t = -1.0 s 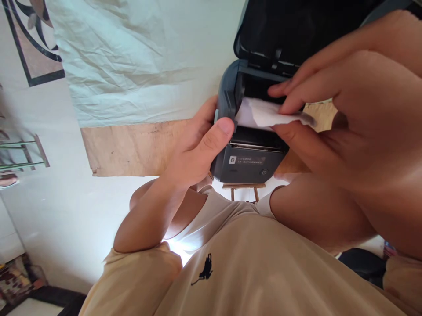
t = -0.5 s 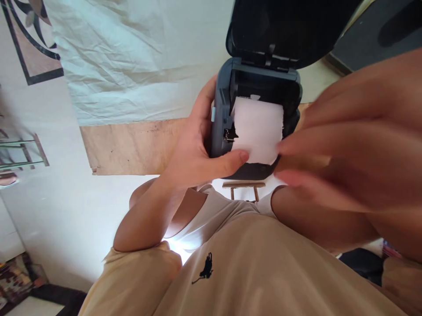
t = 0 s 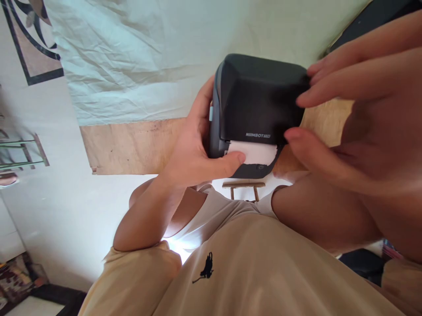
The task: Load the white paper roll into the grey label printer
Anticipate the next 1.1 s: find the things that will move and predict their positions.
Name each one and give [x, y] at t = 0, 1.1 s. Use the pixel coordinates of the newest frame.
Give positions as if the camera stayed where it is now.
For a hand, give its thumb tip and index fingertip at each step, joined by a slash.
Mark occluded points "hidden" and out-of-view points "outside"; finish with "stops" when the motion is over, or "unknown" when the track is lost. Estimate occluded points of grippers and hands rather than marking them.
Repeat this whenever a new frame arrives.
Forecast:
left hand: [241, 155]/[243, 90] [220, 93]/[250, 86]

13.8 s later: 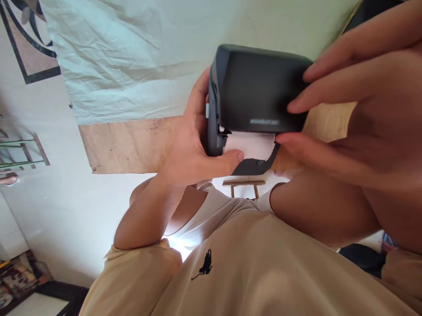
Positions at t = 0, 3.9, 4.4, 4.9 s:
left hand: [240, 151]/[227, 70] [232, 110]/[253, 94] [228, 118]/[252, 103] [239, 115]/[249, 104]

